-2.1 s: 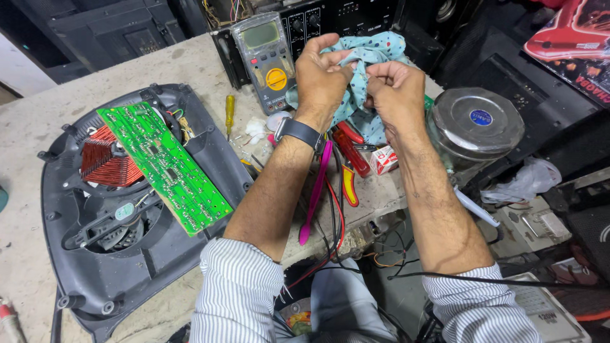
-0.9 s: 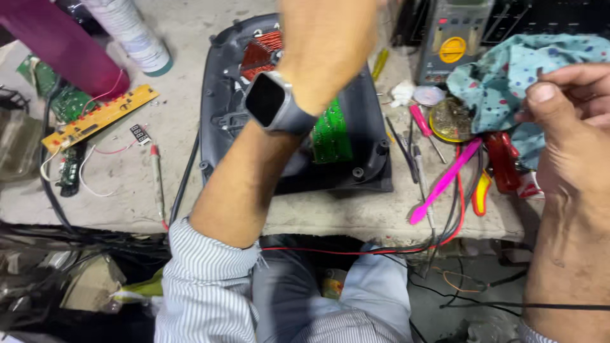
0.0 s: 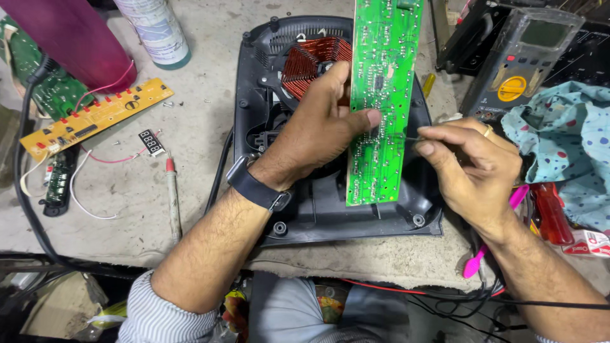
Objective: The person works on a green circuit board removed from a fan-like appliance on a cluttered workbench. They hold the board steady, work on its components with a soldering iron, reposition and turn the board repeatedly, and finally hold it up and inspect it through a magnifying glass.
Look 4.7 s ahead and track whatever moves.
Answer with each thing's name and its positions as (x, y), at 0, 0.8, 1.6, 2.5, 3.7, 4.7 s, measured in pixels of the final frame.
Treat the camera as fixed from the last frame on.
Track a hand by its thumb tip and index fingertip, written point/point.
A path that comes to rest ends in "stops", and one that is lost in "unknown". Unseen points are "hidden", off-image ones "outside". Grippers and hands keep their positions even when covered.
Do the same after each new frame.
green circuit board: (383, 88) (386, 102) (380, 106) (374, 108) (380, 106) (383, 109)
small thin metal blade: (410, 139) (408, 146) (389, 130) (398, 143) (403, 146) (396, 157)
left hand: (378, 117)/(382, 74) (372, 123)/(382, 50) (372, 116)/(382, 56) (372, 119)/(375, 53) (378, 132)/(377, 47) (379, 134)/(379, 44)
right hand: (423, 141)/(426, 133) (419, 149)/(425, 143) (409, 138)/(400, 129) (416, 152)/(414, 142) (414, 153)/(413, 146) (410, 160)/(408, 155)

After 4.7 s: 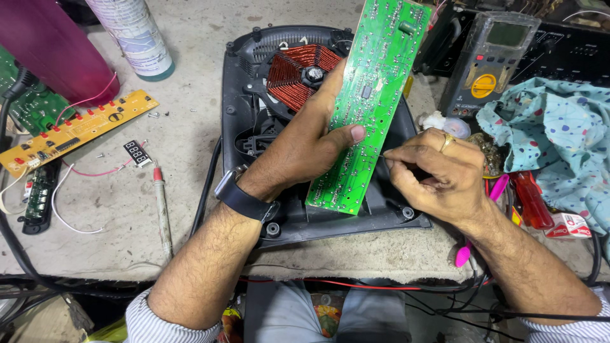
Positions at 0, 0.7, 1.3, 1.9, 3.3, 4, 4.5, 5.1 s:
green circuit board: (367, 107) (371, 106) (355, 124) (363, 142) (379, 132) stops
small thin metal blade: (382, 155) (410, 134) (410, 111) (398, 137) (408, 144) (412, 142) (412, 142) (403, 150)
left hand: (364, 133)/(359, 49) (363, 136)/(362, 48) (350, 137)/(362, 67) (369, 188)/(336, 104) (365, 168)/(351, 109) (366, 171)/(353, 112) (366, 167)/(354, 117) (366, 169)/(354, 118)
right hand: (395, 158)/(393, 153) (415, 139)/(417, 132) (414, 122)/(424, 106) (405, 143)/(407, 137) (416, 152)/(422, 148) (417, 154)/(421, 148) (415, 155)/(420, 148) (414, 159)/(418, 152)

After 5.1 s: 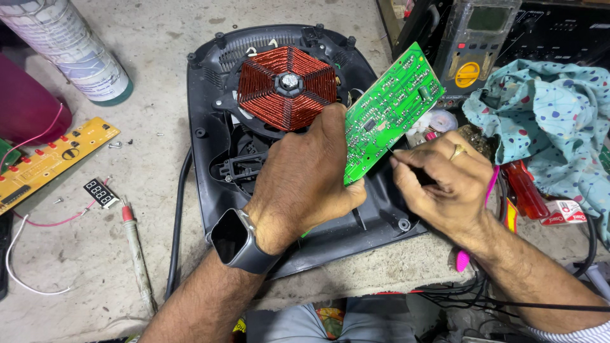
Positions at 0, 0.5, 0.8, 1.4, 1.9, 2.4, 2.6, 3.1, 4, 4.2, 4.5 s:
small thin metal blade: (391, 151) (392, 149) (398, 144) (407, 133) (413, 128) (406, 133) (409, 131) (412, 129) (398, 140) stops
right hand: (403, 159)/(407, 152) (404, 159)/(406, 152) (406, 153)/(408, 146) (412, 145)/(415, 138) (415, 141)/(419, 135) (415, 144)/(416, 137) (414, 143)/(417, 137) (414, 142)/(417, 136) (408, 151)/(413, 144) stops

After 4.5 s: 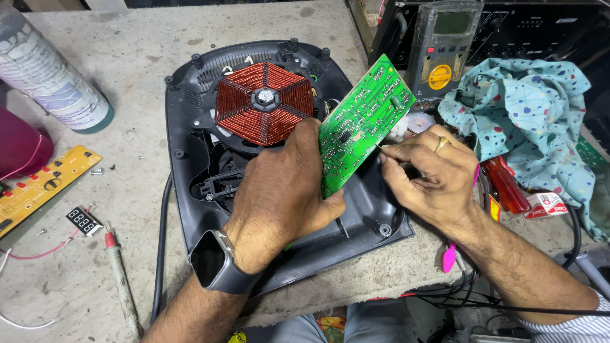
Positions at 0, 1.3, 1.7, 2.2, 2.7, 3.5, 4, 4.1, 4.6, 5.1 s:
small thin metal blade: (379, 146) (376, 150) (380, 140) (372, 149) (376, 148) (382, 141) (387, 133) (388, 129) (395, 121) (394, 128)
left hand: (337, 189)/(310, 130) (337, 191)/(309, 129) (332, 196)/(298, 126) (331, 195)/(298, 125) (334, 193)/(303, 126) (334, 195)/(305, 126) (336, 193)/(306, 130) (337, 192)/(307, 130) (338, 193)/(309, 122) (337, 195)/(308, 135)
right hand: (390, 155)/(392, 149) (387, 156)/(390, 150) (386, 153)/(387, 147) (382, 157)/(384, 152) (388, 154)/(389, 149) (392, 148)/(395, 143) (391, 142)/(396, 135) (392, 139)/(399, 128) (405, 132)/(406, 123) (407, 135)/(406, 128)

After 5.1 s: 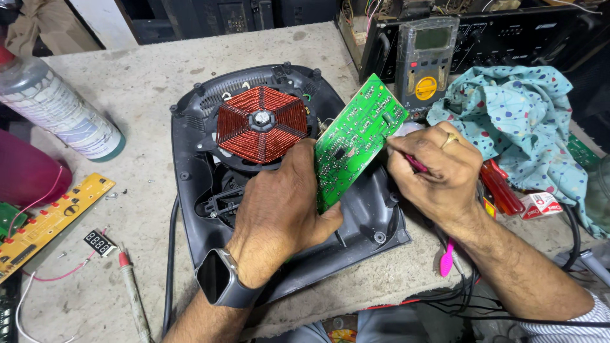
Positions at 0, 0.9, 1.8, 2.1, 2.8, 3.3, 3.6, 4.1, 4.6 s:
small thin metal blade: (385, 139) (386, 136) (385, 139) (380, 141) (384, 139) (408, 124) (414, 115) (402, 122) (399, 125)
right hand: (398, 145)/(396, 139) (394, 151)/(391, 141) (397, 149)/(394, 139) (395, 151)/(393, 142) (393, 150)/(391, 140) (418, 132)/(418, 127) (424, 122)/(427, 116) (414, 132)/(414, 124) (411, 135)/(411, 127)

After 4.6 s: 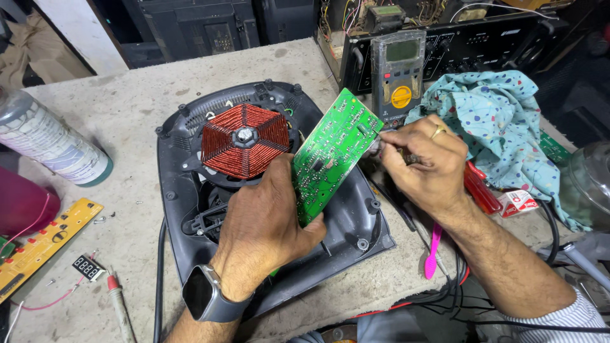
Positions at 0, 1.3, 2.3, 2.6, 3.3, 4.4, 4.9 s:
green circuit board: (317, 175) (318, 175) (319, 176) (318, 175) (339, 187) (289, 215) (295, 213)
small thin metal blade: (378, 133) (377, 139) (386, 130) (382, 130) (466, 99) (380, 198) (393, 198)
left hand: (318, 218)/(285, 157) (319, 218)/(287, 160) (319, 218)/(287, 158) (318, 217)/(288, 161) (337, 221)/(325, 151) (348, 237)/(327, 162) (349, 230)/(329, 159)
right hand: (391, 142)/(390, 135) (388, 148)/(388, 141) (396, 139)/(395, 132) (394, 138)/(392, 130) (466, 110)/(478, 108) (385, 202)/(388, 197) (405, 206)/(408, 197)

